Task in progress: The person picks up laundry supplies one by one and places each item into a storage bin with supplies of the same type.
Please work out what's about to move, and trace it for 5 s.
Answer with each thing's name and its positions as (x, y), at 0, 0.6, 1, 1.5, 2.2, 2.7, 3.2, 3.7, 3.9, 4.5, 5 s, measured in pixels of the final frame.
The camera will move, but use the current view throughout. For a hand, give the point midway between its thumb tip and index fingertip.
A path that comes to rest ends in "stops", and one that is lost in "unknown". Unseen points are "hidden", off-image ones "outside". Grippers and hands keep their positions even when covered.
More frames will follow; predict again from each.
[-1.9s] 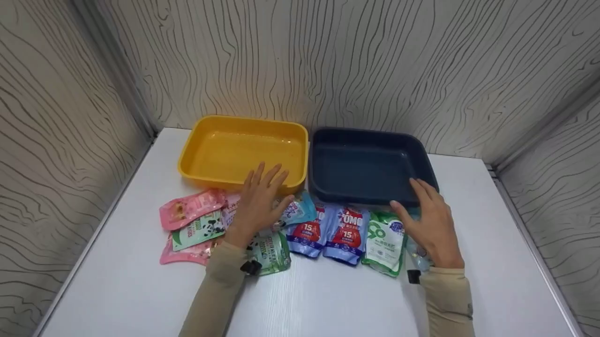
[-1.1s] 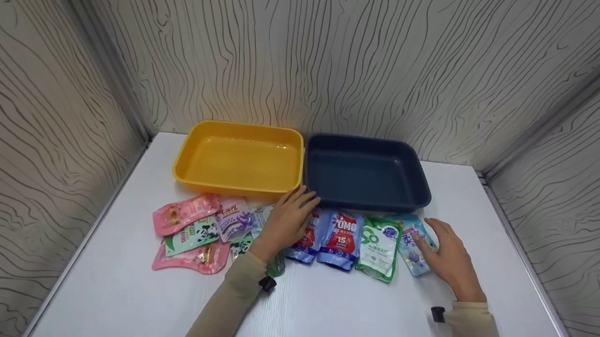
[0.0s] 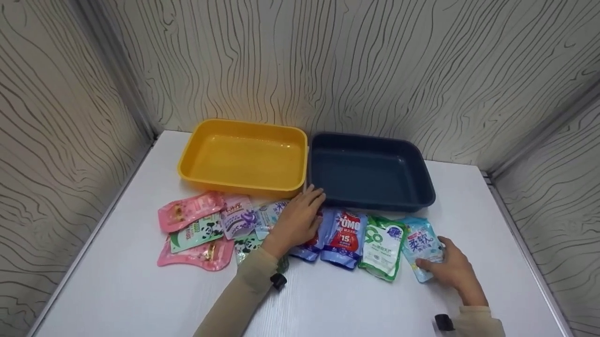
light blue fabric softener pouch: (422, 247) (422, 249) (425, 251) (432, 249) (439, 236) (435, 218) (428, 199) (420, 186) (416, 184) (404, 173) (399, 175)
right hand: (435, 256) (437, 259) (441, 260) (449, 257) (456, 246) (453, 229) (445, 209) (437, 196) (434, 193) (419, 181) (415, 182)

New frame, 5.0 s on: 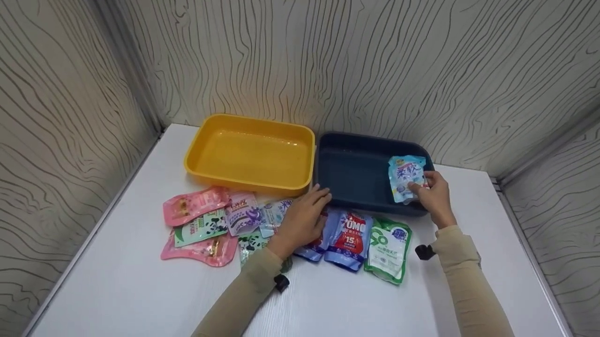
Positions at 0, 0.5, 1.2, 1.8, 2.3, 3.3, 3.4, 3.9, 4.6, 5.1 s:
right hand: (423, 186) (419, 188) (417, 189) (414, 192) (412, 188) (412, 219) (411, 222) (403, 237) (403, 239) (403, 245)

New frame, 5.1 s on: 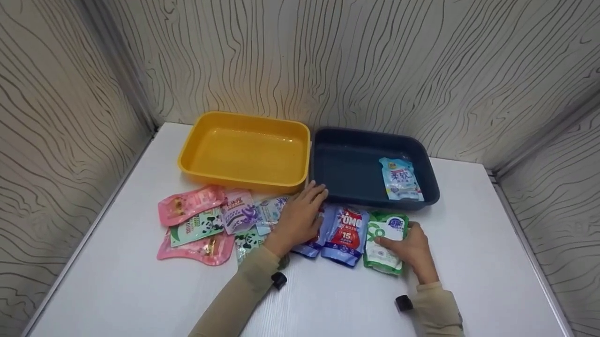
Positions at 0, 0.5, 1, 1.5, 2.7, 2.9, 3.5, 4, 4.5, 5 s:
green and white detergent pouch: (386, 242) (388, 240) (391, 238) (402, 237) (419, 212) (422, 202) (416, 180) (410, 169) (398, 166) (389, 170)
right hand: (400, 239) (400, 234) (403, 233) (415, 232) (435, 215) (435, 209) (427, 187) (423, 176) (412, 173) (405, 177)

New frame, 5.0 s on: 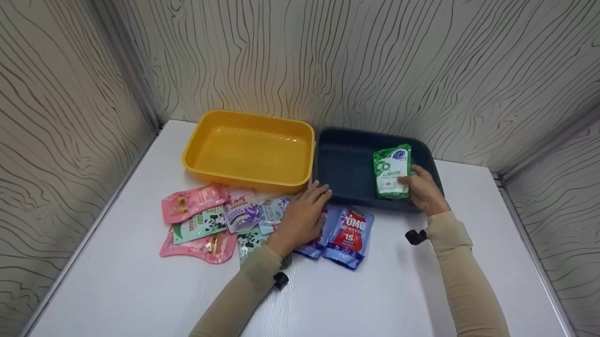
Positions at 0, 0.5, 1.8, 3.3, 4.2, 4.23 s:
right hand: (409, 179) (404, 182) (404, 180) (373, 223) (366, 234) (366, 234)

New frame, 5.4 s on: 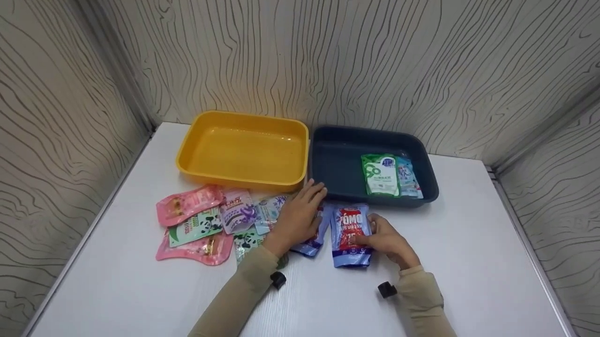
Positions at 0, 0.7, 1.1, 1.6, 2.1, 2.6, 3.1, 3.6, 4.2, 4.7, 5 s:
blue and red OMO detergent pouch: (351, 235) (357, 236) (358, 232) (366, 219) (373, 206) (377, 194) (374, 177) (368, 165) (367, 166) (364, 169) (364, 170)
right hand: (363, 238) (368, 239) (370, 234) (377, 219) (390, 206) (394, 194) (392, 177) (385, 167) (383, 169) (381, 174) (380, 175)

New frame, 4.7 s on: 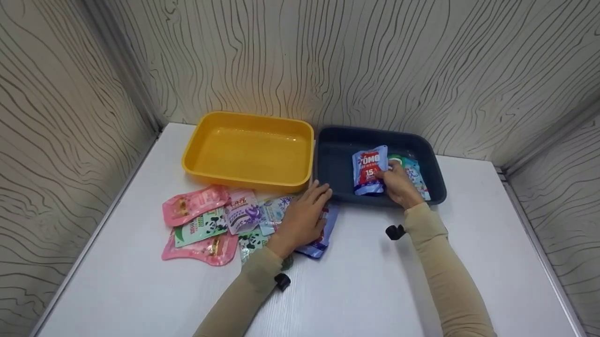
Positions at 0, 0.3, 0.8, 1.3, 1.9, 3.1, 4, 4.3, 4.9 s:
blue and red OMO detergent pouch: (319, 239) (319, 239) (319, 239) (319, 239) (319, 239) (319, 239) (319, 232) (327, 234) (333, 234)
right hand: (387, 175) (386, 176) (385, 179) (387, 181) (385, 186) (342, 228) (338, 237) (343, 238) (351, 233)

